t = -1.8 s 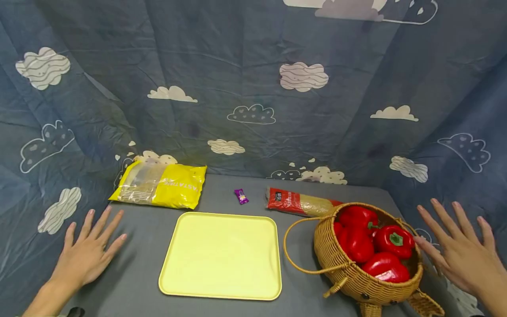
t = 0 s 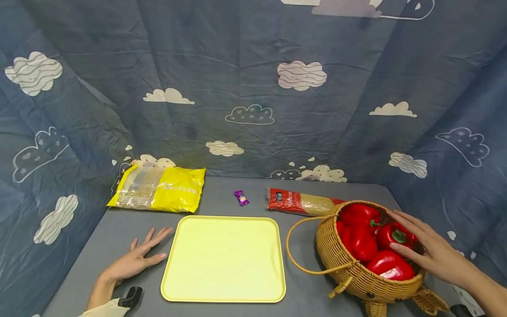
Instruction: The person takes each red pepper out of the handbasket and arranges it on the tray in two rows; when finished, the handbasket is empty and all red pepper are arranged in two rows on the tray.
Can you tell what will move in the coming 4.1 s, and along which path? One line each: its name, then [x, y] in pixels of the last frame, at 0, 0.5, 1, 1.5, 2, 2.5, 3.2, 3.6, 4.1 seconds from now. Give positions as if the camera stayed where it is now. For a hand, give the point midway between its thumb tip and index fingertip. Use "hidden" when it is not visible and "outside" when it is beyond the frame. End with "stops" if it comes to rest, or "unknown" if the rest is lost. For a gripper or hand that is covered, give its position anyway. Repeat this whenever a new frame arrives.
red bell pepper: [396, 236] [396, 236] [396, 236] [396, 236] [394, 235] [394, 234] [403, 221] [404, 218] [390, 213]
right hand: [394, 228] [393, 230] [391, 231] [390, 230] [388, 231] [389, 229] [397, 213] [397, 208] [378, 209]

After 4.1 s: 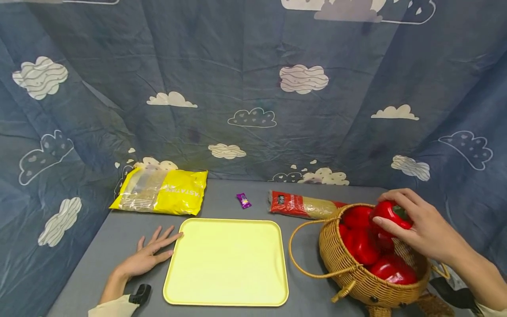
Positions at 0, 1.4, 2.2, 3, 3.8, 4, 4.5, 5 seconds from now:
red bell pepper: [393, 217] [307, 214] [255, 214] [215, 221] [203, 223] [201, 224] [198, 223] [197, 222]
right hand: [381, 212] [297, 212] [247, 214] [213, 222] [204, 222] stops

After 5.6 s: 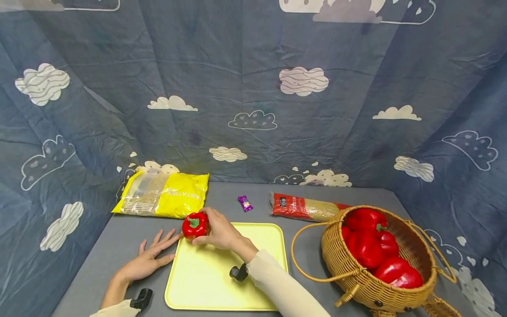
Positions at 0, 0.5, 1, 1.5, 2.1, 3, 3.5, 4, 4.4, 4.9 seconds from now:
right hand: [204, 225] [204, 225] [205, 222] [211, 218] [213, 223] [247, 216] [282, 214] [314, 221] [334, 227] [351, 226]

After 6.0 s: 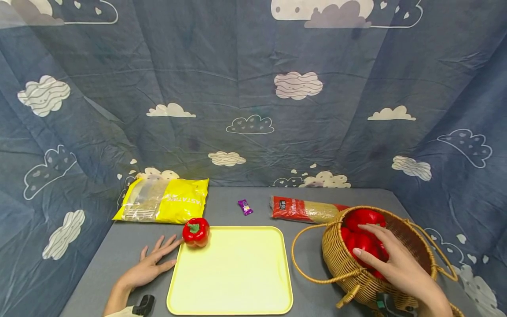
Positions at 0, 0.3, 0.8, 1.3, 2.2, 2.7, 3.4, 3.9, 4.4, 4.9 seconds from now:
red bell pepper: [365, 247] [365, 247] [365, 247] [365, 247] [367, 237] [361, 227] [330, 217] [302, 216] [276, 218] [255, 222]
right hand: [362, 237] [362, 238] [366, 238] [367, 238] [369, 228] [363, 219] [333, 213] [305, 212] [280, 220] [259, 219]

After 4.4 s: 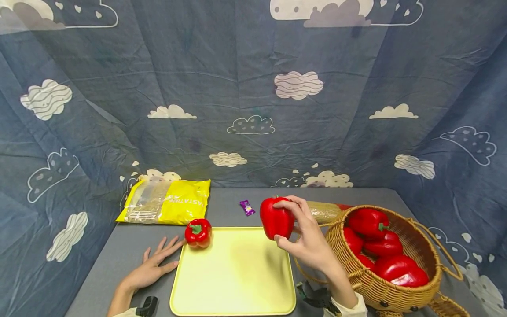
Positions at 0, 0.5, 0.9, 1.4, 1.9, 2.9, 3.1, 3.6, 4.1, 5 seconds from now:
red bell pepper: [277, 218] [257, 223] [246, 224] [241, 227] [233, 226] [230, 229] [226, 229] stops
right hand: [281, 220] [260, 220] [250, 218] [247, 225] [240, 231] [237, 234] [235, 232] [232, 230] [232, 227] [232, 223]

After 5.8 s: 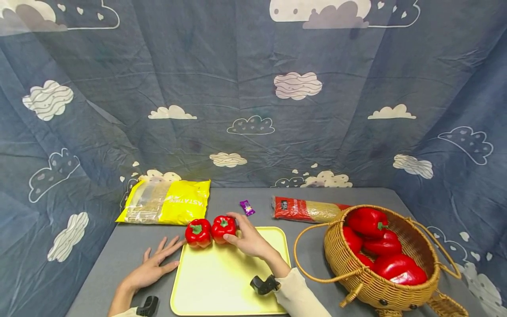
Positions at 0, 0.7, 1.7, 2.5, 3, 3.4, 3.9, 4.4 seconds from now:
right hand: [233, 223] [233, 223] [234, 225] [265, 226] [298, 219] [327, 217] [355, 219] [371, 218]

